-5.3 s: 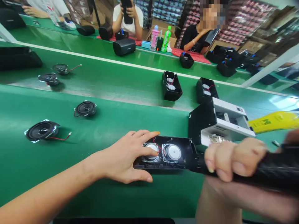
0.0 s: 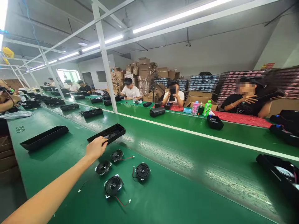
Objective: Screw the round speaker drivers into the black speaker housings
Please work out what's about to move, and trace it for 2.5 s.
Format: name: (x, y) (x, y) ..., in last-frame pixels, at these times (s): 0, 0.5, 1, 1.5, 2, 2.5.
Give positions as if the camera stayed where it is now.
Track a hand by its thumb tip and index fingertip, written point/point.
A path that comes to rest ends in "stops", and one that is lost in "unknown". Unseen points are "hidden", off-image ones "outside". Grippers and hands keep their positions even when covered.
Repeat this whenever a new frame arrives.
black speaker housing: (107, 135) hidden hidden hidden hidden (89, 158)

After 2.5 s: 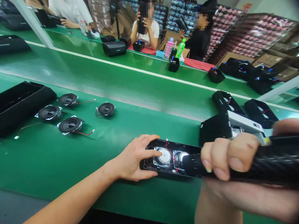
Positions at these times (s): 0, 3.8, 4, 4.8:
black speaker housing: (171, 159) (128, 64) stops
black speaker housing: (23, 106) (23, 106) (12, 106) (123, 144)
left hand: (154, 173)/(162, 156) (96, 94)/(93, 88) (34, 109)/(23, 103) (98, 166)/(103, 170)

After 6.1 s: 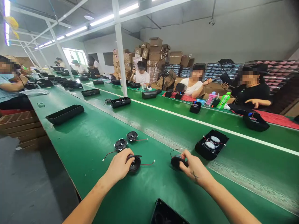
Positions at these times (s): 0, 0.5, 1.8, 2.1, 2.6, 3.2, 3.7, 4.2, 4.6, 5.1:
round speaker driver: (178, 162) (193, 182) outside outside outside outside outside outside outside outside
round speaker driver: (134, 164) (142, 181) outside outside outside outside outside outside stops
left hand: (134, 157)/(132, 158) (133, 183)/(139, 191) outside outside outside outside outside outside outside outside
right hand: (180, 161)/(181, 162) (197, 192)/(194, 191) outside outside outside outside outside outside outside outside

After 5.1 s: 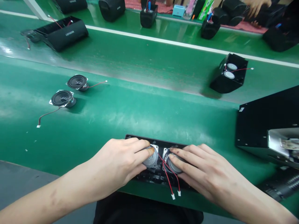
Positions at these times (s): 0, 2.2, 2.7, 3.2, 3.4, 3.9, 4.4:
black speaker housing: (161, 161) (157, 160) (162, 161) (166, 158) (184, 156) (189, 155) (188, 155)
round speaker driver: (173, 161) (182, 165) (194, 168) (235, 168) stops
round speaker driver: (150, 156) hidden hidden (206, 157) stops
left hand: (146, 162)/(153, 154) (169, 165)/(171, 153) (170, 169)/(182, 151) (162, 164)/(185, 158) (178, 162)/(205, 158) (183, 162)/(212, 158) (184, 168)/(208, 159)

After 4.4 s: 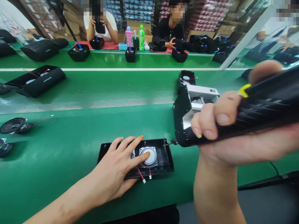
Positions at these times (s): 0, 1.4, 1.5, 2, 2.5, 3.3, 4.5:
black electric screwdriver: (248, 111) (176, 114) (176, 114) (298, 102) outside (223, 113) (160, 108)
black speaker housing: (135, 159) (135, 159) (134, 159) (133, 160) (139, 160) (144, 160) (143, 159)
left hand: (134, 174)/(149, 156) (135, 172)/(150, 155) (135, 172)/(150, 154) (137, 172)/(151, 157) (145, 173)/(154, 158) (134, 176)/(151, 159) (134, 180)/(150, 158)

